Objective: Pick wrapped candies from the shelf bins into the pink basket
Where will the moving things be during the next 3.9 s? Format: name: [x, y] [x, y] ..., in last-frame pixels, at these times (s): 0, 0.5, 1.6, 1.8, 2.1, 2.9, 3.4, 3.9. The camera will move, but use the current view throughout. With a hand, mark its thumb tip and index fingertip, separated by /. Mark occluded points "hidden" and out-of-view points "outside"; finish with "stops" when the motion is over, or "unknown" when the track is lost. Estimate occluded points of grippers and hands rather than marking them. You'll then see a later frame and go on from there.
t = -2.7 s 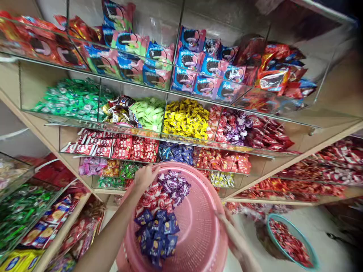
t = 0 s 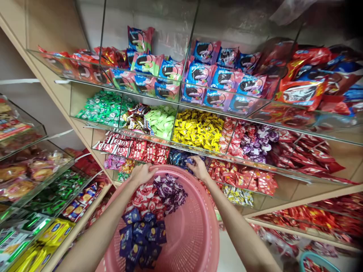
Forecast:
pink plastic basket: [161, 229] [161, 226] [161, 226] [161, 223] [161, 218] [161, 221] [161, 225] [162, 219]
dark blue wrapped candy: [189, 162] [157, 209] hidden hidden hidden hidden hidden hidden
dark blue wrapped candy: hidden hidden hidden hidden hidden [190, 160] [158, 224] hidden
right hand: [188, 164]/[187, 159] [157, 215]/[156, 208] [156, 232]/[161, 220] [156, 225]/[161, 217] [174, 192]/[172, 193] [190, 165]/[193, 171] [161, 221]/[162, 225] [169, 192]/[171, 192]

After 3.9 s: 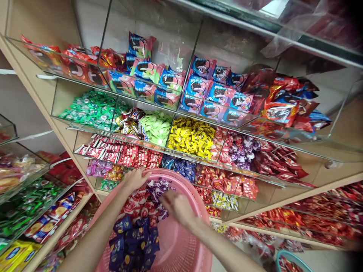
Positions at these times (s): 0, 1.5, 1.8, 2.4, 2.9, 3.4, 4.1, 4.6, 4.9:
pink plastic basket: [153, 230] [153, 238] [152, 239] [152, 237] [153, 227] [152, 229] [151, 233] [150, 238] [151, 231]
dark blue wrapped candy: hidden [181, 183] [162, 205] hidden hidden hidden hidden hidden hidden
dark blue wrapped candy: hidden hidden hidden hidden hidden [187, 169] [155, 214] hidden hidden
right hand: [162, 200]/[164, 201] [186, 183]/[185, 190] [166, 203]/[166, 210] [127, 238]/[131, 233] [184, 172]/[187, 171] [189, 168]/[190, 171] [162, 216]/[160, 216] [148, 246]/[146, 246] [158, 226]/[152, 222]

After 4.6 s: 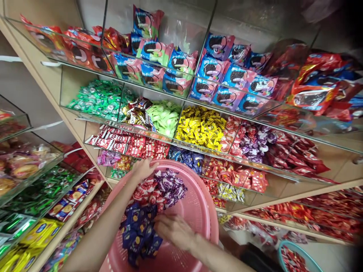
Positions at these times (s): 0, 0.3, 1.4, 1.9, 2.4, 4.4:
pink plastic basket: [159, 223] [159, 217] [159, 203] [158, 201] [160, 199] [162, 214]
right hand: [158, 230]/[155, 230] [166, 213]/[160, 209] unknown

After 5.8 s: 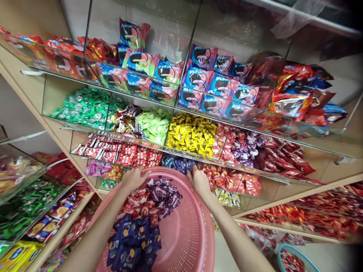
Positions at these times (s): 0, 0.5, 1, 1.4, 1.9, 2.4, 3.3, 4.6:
pink plastic basket: [154, 230] [153, 228] [155, 231] [153, 220] [153, 222] [154, 225] [153, 231] [151, 235]
dark blue wrapped candy: hidden [192, 171] [135, 227] hidden hidden hidden hidden hidden
right hand: [188, 173]/[190, 173] [197, 174]/[196, 174] [135, 244]/[136, 241] [184, 170]/[185, 171] [188, 171]/[188, 171] [193, 173]/[192, 180] [133, 229]/[130, 221] [127, 226]/[124, 216]

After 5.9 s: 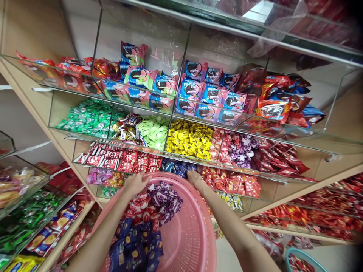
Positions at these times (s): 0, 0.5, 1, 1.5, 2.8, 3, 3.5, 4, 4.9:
pink plastic basket: [154, 232] [155, 237] stops
dark blue wrapped candy: hidden [189, 173] [150, 224] hidden hidden hidden hidden hidden hidden
dark blue wrapped candy: hidden hidden hidden hidden hidden hidden [190, 174] [161, 201] hidden

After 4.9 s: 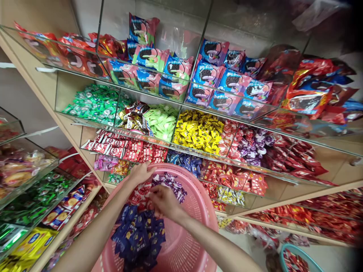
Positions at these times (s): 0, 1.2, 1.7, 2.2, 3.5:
pink plastic basket: [158, 226] [158, 223] [157, 224] [157, 224] [153, 217]
dark blue wrapped candy: hidden [196, 166] [158, 206] hidden hidden
right hand: [149, 193]/[149, 192] [201, 167]/[197, 166] [164, 204]/[158, 205] [153, 226]/[146, 225] [180, 196]/[173, 192]

